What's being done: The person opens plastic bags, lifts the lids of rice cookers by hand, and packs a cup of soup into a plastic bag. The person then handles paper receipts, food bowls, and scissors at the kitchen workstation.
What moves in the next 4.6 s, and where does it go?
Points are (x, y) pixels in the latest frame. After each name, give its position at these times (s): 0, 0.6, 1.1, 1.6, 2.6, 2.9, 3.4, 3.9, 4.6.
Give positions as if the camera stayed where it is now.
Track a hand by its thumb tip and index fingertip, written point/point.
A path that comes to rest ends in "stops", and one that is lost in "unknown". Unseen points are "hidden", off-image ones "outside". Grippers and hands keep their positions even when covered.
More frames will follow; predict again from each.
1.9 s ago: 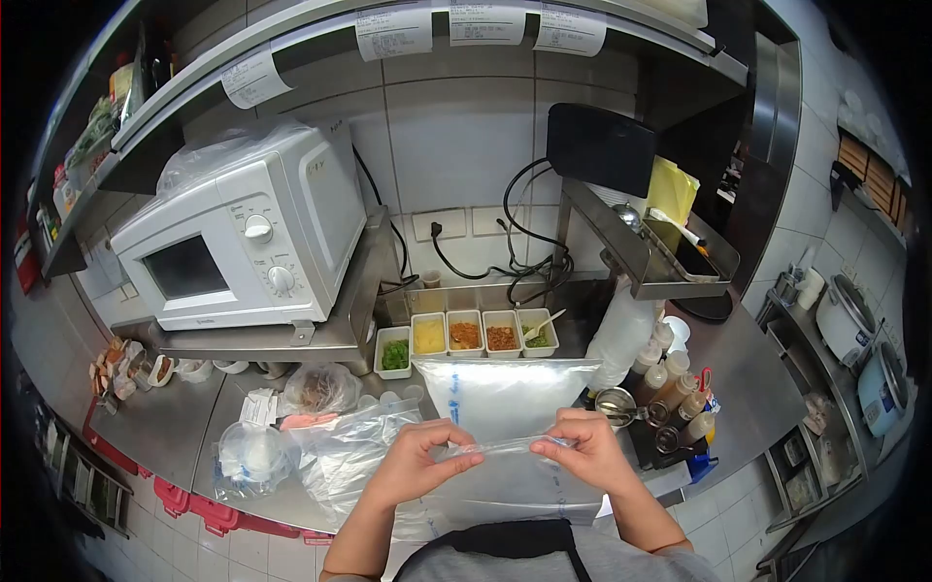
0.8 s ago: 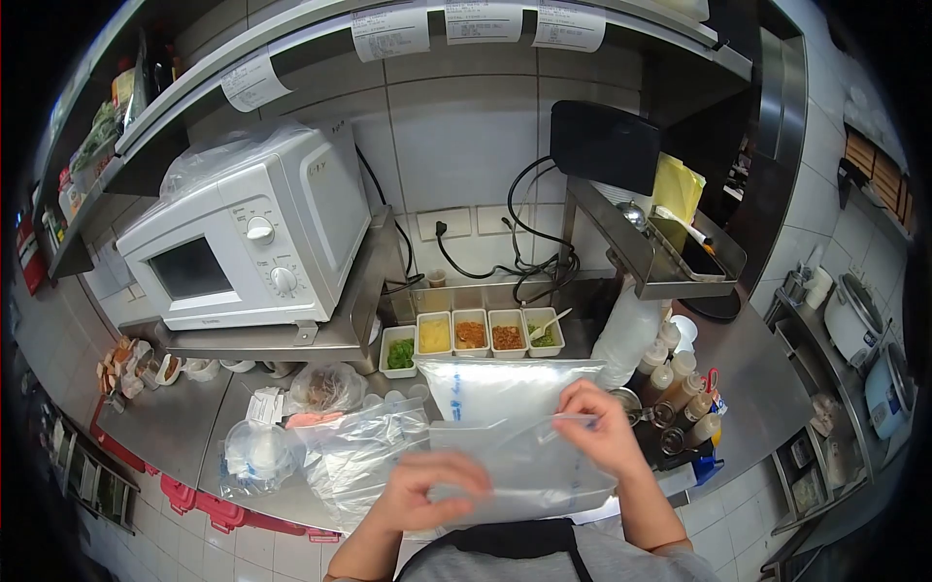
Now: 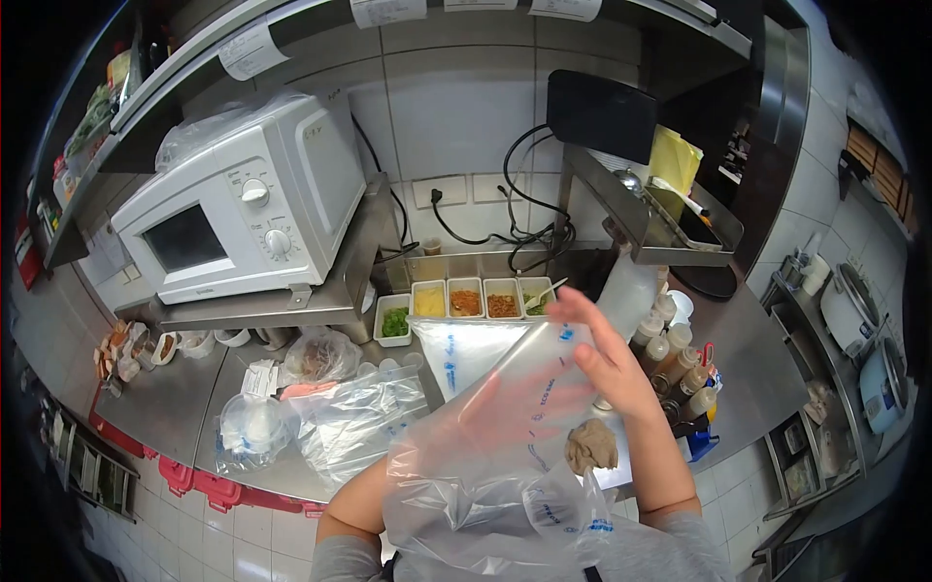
clear plastic bag with blue print: (495, 458) (495, 414) (543, 429) (555, 401) (493, 367) (503, 406) (505, 420) (496, 389) (511, 344)
wide stack of nested plastic bags: (473, 352) (473, 352) (473, 352) (473, 352) (494, 377) (505, 417) (506, 427) (497, 395) (509, 348)
left hand: (492, 364)/(563, 362) (515, 358)/(536, 338) (502, 439)/(523, 431) (480, 428)/(470, 446) (443, 395)/(447, 392) (444, 425)/(453, 428) (465, 425)/(469, 426) (482, 451)/(473, 407) (530, 479)/(532, 464)
right hand: (576, 348)/(563, 300) (557, 352)/(563, 380) (597, 347)/(581, 375) (589, 374)/(581, 387) (536, 395)/(533, 388) (544, 416)/(537, 412) (507, 419)/(508, 422) (543, 461)/(537, 441) (580, 446)/(599, 421)

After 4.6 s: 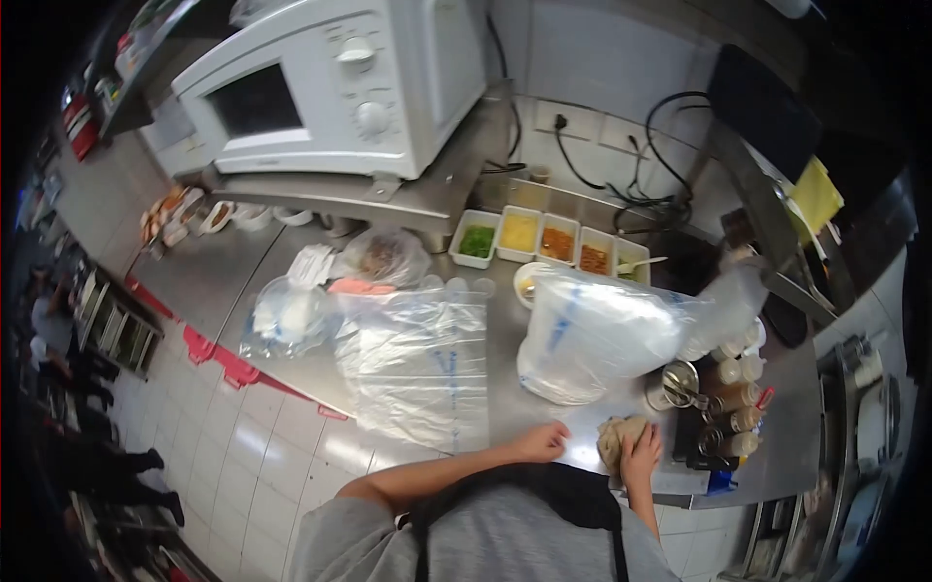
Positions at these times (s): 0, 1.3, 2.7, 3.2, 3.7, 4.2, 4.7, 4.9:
clear plastic bag with blue print: (415, 367) (433, 389) (547, 445) (536, 453) (557, 483) (587, 443) (583, 447) (570, 447)
left hand: (561, 455)/(568, 439) (421, 387)/(400, 381) (499, 358)/(548, 399) (488, 328)/(586, 381) (491, 325)/(512, 310) (529, 403)/(532, 408) (587, 424)/(587, 422) (584, 428)/(588, 417)
right hand: (620, 439)/(647, 420) (486, 398)/(490, 349) (605, 536)/(596, 530) (592, 345)/(568, 314) (604, 370)/(606, 329) (540, 439)/(534, 419) (499, 489)/(483, 474) (621, 416)/(626, 384)

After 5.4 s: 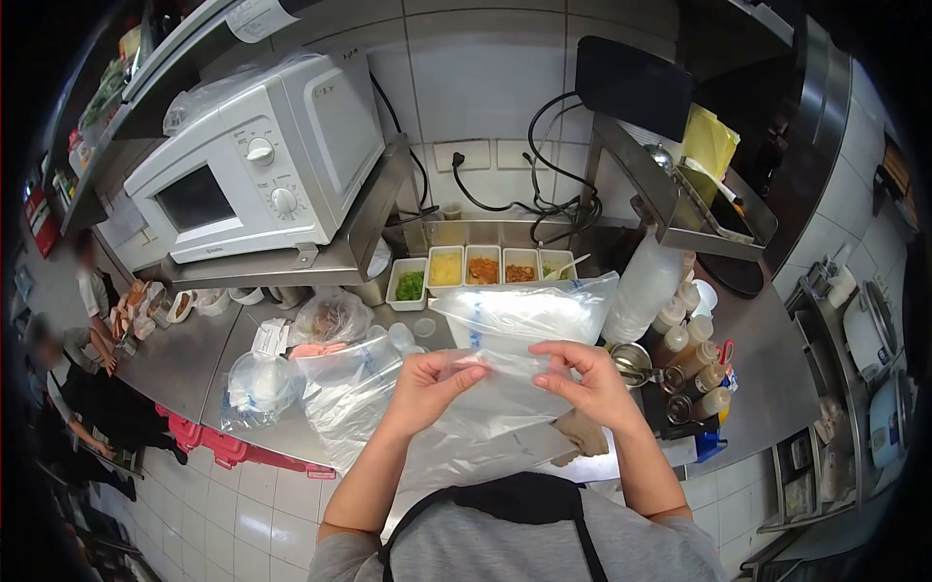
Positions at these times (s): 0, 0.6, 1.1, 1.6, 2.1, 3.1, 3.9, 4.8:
clear plastic bag with blue print: (488, 415) (512, 409) (526, 352) (520, 377) (518, 378) (512, 324) stops
clear plastic bag with blue print: (349, 400) (349, 400) (349, 400) (349, 400) (349, 400) (349, 400) (412, 427) (420, 406)
wide stack of nested plastic bags: (524, 320) (524, 320) (524, 320) (521, 383) (521, 384) (512, 328) stops
left hand: (482, 375)/(485, 370) (451, 366)/(472, 387) (447, 294)/(454, 297) (458, 390)/(466, 389) (479, 383)/(480, 388) (467, 406)/(445, 361) (468, 467)/(470, 460) (332, 398)/(339, 404)
right hand: (539, 381)/(537, 370) (569, 385)/(559, 400) (579, 288)/(577, 291) (569, 390)/(564, 381) (521, 375)/(524, 381) (547, 406)/(552, 383) (442, 401)/(434, 407) (480, 358)/(468, 353)

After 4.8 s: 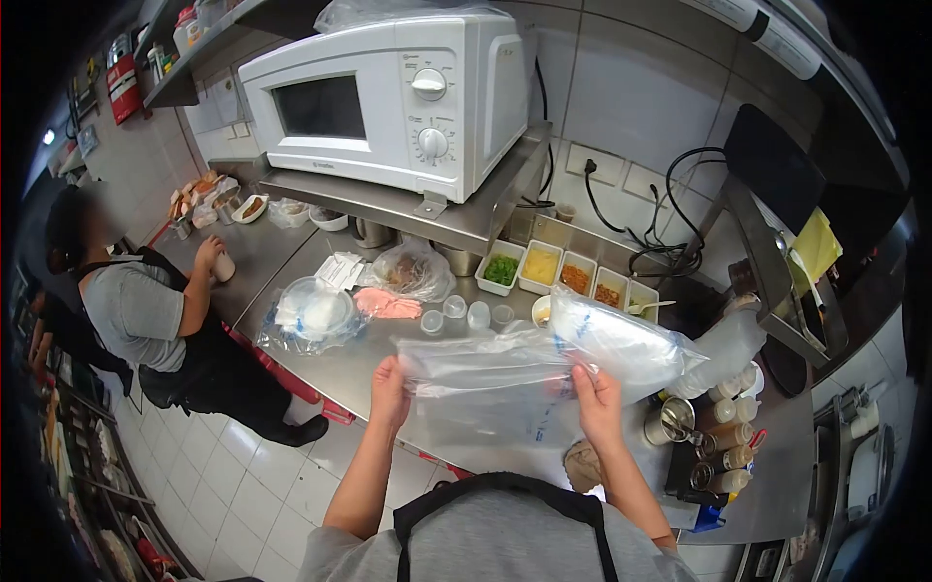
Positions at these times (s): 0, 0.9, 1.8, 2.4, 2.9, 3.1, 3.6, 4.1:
clear plastic bag with blue print: (488, 393) (502, 427) (539, 431) (569, 479) (610, 451) (610, 418) (592, 364) (618, 348)
wide stack of nested plastic bags: (623, 342) (623, 342) (623, 342) (623, 342) (623, 342) (623, 342) (585, 370) (609, 357)
left hand: (403, 356)/(407, 364) (531, 410)/(531, 391) (588, 364)/(597, 359) (567, 364)/(586, 406) (523, 319)/(523, 338) (555, 280)/(554, 294) (532, 359)/(538, 362) (571, 376)/(572, 324)
right hand: (576, 370)/(563, 361) (579, 540)/(504, 541) (621, 360)/(606, 379) (651, 367)/(630, 401) (710, 369)/(703, 371) (700, 336)/(695, 344) (612, 398)/(607, 397) (603, 413)/(620, 371)

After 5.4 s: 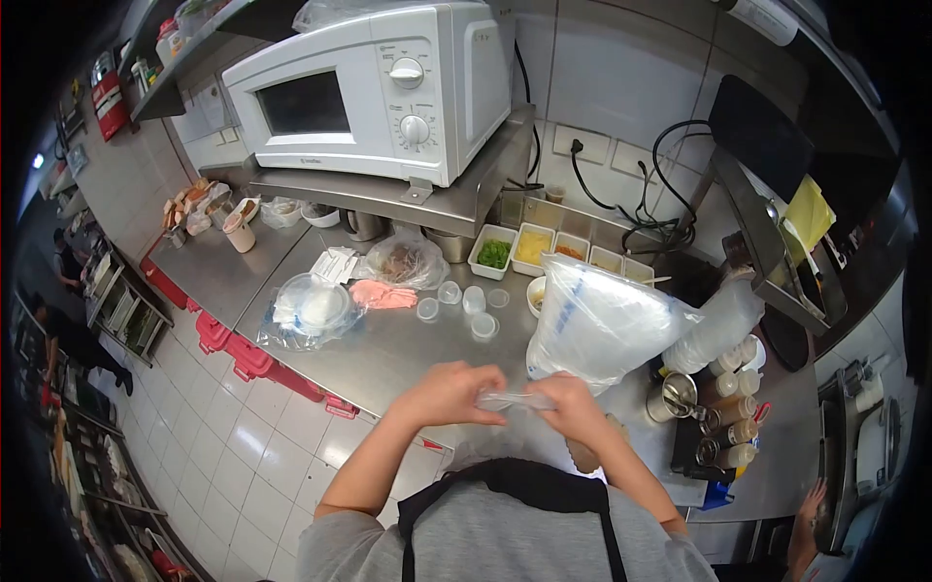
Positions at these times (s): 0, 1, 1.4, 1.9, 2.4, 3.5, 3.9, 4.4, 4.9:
clear plastic bag with blue print: (510, 429) (574, 400) (569, 396) (579, 388) (582, 339) (596, 347) (596, 332) (588, 331) (587, 331)
wide stack of nested plastic bags: (601, 327) (601, 327) (601, 327) (601, 327) (580, 338) (596, 349) (594, 336) (588, 331) (587, 331)
left hand: (500, 414)/(496, 392) (575, 343)/(565, 331) (581, 383)/(562, 397) (526, 304)/(527, 320) (538, 307)/(545, 306) (550, 377)/(548, 329) (590, 331)/(535, 269) (556, 377)/(534, 326) (555, 404)/(546, 363)
right hand: (529, 407)/(525, 383) (621, 349)/(623, 345) (617, 341)/(618, 353) (659, 357)/(659, 365) (636, 337)/(636, 333) (586, 396)/(595, 373) (596, 382)/(609, 350) (654, 377)/(703, 343) (730, 298)/(795, 316)

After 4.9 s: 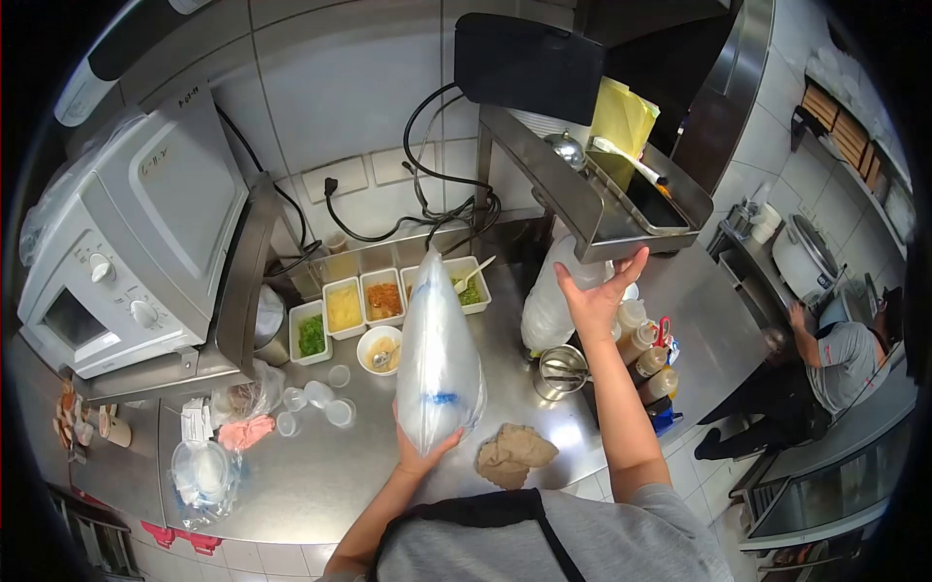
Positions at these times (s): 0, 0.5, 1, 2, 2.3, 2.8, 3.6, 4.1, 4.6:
clear plastic bag with blue print: (438, 356) (487, 318) (490, 303) (539, 276) (529, 253) (519, 244) stops
wide stack of nested plastic bags: (438, 356) (486, 318) (490, 303) (538, 276) (528, 253) (518, 245) stops
tall narrow bundle of plastic bags: (558, 295) (556, 289) (561, 296) (676, 391) (662, 364) (575, 306) (557, 296) stops
brown cloth: (514, 455) (514, 455) (514, 455) (514, 455) (514, 455) (514, 455) (514, 455) (485, 417) (485, 416)
clear plastic packet with white contents: (204, 477) (204, 477) (204, 477) (204, 477) (204, 477) (204, 477) (204, 477) (204, 477) (268, 502)
left hand: (451, 440)/(419, 408) (480, 389)/(447, 344) (474, 370)/(441, 330) (530, 349)/(507, 326) (527, 324)/(505, 313) (486, 338)/(482, 324) (505, 467)/(502, 431) (242, 478)/(210, 470) (318, 509)/(314, 507)
right hand: (560, 268)/(649, 249) (551, 266)/(586, 242) (565, 283)/(584, 265) (738, 385)/(734, 364) (714, 351)/(718, 339) (588, 294)/(618, 280) (527, 399)/(537, 363) (479, 426)/(472, 407) (477, 424)/(471, 403)

